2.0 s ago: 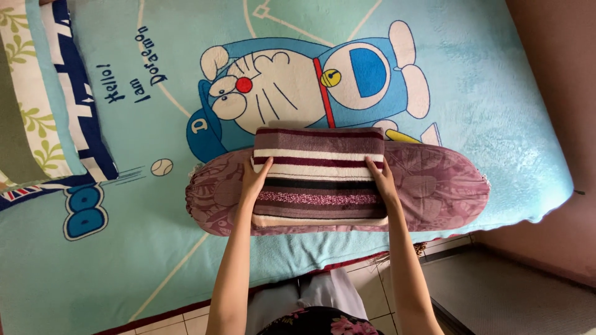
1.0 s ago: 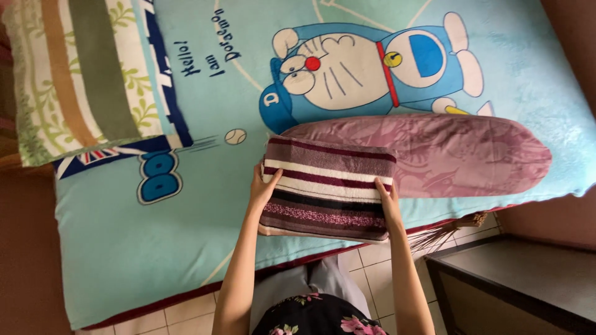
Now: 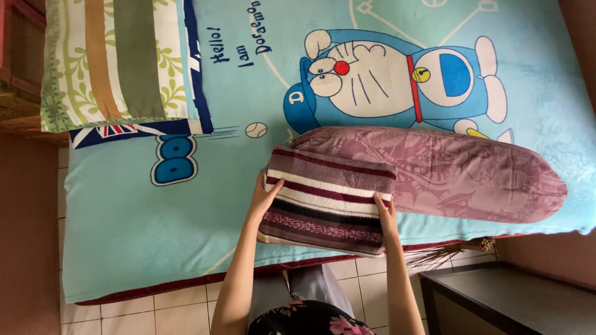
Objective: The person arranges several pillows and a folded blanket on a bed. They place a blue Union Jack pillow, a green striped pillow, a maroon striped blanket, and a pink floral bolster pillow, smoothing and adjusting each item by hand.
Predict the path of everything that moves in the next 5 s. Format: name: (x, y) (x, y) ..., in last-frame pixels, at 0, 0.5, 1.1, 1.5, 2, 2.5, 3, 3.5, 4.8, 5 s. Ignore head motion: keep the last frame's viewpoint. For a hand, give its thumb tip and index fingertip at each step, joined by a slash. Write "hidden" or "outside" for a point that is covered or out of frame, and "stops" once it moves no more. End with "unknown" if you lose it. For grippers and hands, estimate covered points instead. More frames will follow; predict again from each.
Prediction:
folded maroon striped blanket: (327, 200) (285, 193) (156, 182) (142, 170) (154, 168) (150, 166) (156, 167) (157, 168) (147, 164) (147, 164)
left hand: (289, 177)/(270, 168) (236, 169)/(223, 163) (77, 157)/(79, 164) (71, 150)/(72, 152) (89, 149)/(90, 153) (117, 142)/(110, 130) (115, 146)/(109, 135) (116, 146)/(107, 133) (213, 210)/(201, 190) (257, 222)/(249, 201)
right hand: (372, 192)/(384, 190) (323, 182)/(338, 178) (180, 157)/(201, 154) (153, 139)/(185, 140) (173, 137)/(199, 138) (168, 142)/(178, 127) (185, 139)/(199, 123) (179, 145)/(184, 127) (253, 205)/(260, 187) (295, 219)/(305, 203)

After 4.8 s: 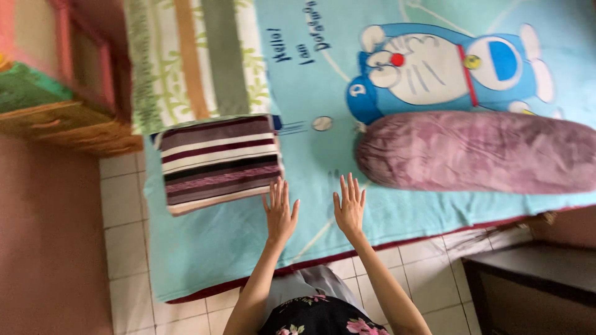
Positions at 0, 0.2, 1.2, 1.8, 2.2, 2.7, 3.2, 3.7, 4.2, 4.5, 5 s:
pink floral bolster pillow: (484, 152) (484, 152) (484, 152) (484, 152) (484, 152) (469, 153) (455, 160) (471, 161) (529, 92) (475, 117) (462, 125)
left hand: (299, 201)/(286, 183) (342, 210)/(334, 190) (457, 208)/(455, 186) (488, 166)/(483, 145) (471, 151)/(463, 134) (463, 133)/(455, 118) (435, 120)/(426, 114) (449, 122)/(445, 124) (496, 67)/(495, 67) (439, 120)/(431, 115) (424, 126)/(399, 131)
right hand: (334, 194)/(341, 177) (378, 204)/(386, 188) (492, 220)/(508, 209) (515, 176)/(526, 162) (506, 150)/(513, 132) (499, 130)/(499, 117) (488, 129)/(490, 127) (511, 130)/(512, 131) (571, 119)/(572, 115) (486, 159)/(482, 157) (477, 157)/(474, 153)

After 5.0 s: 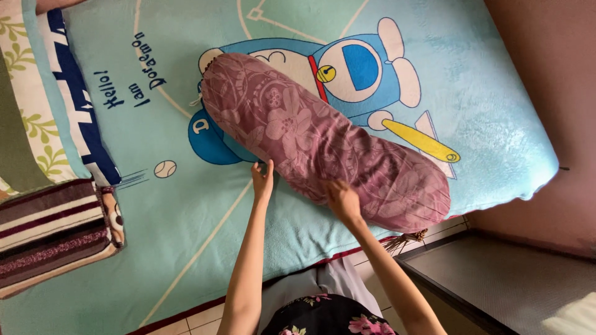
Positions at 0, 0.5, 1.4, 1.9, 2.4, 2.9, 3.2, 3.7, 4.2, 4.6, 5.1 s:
pink floral bolster pillow: (321, 149) (323, 149) (319, 154) (288, 184) (243, 220) (214, 249) (190, 257) (157, 221) (150, 122) (145, 92) (153, 93)
left hand: (272, 160)/(258, 164) (276, 144)/(264, 155) (283, 139)/(271, 151) (241, 162)/(238, 166) (199, 191)/(205, 186) (165, 240)/(174, 223) (143, 243)/(151, 225) (105, 193)/(119, 180) (62, 72)/(76, 70) (112, 128)/(113, 130) (155, 186)/(163, 184)
right hand: (324, 189)/(324, 185) (332, 174)/(352, 153) (332, 172)/(335, 167) (301, 202)/(311, 205) (255, 252)/(267, 259) (231, 311)/(240, 319) (195, 327)/outside (140, 269)/(153, 284) (135, 132)/(143, 133) (162, 137)/(172, 126) (161, 163)/(203, 169)

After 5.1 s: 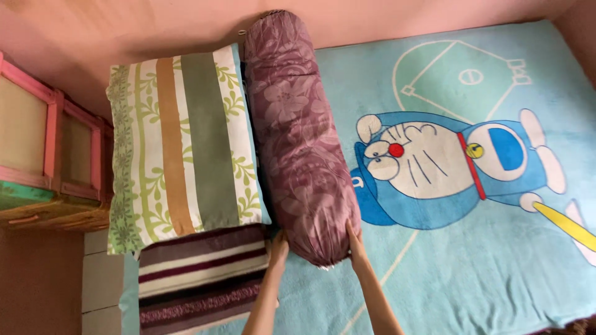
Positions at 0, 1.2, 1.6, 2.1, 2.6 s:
pink floral bolster pillow: (301, 141) (302, 184) stops
left hand: (284, 231)/(285, 228) (304, 277)/(297, 263) (306, 309)/(305, 290) outside/(266, 328) outside
right hand: (346, 216)/(361, 224) (337, 278)/(346, 255) (328, 298)/(330, 275) outside/(288, 321) outside

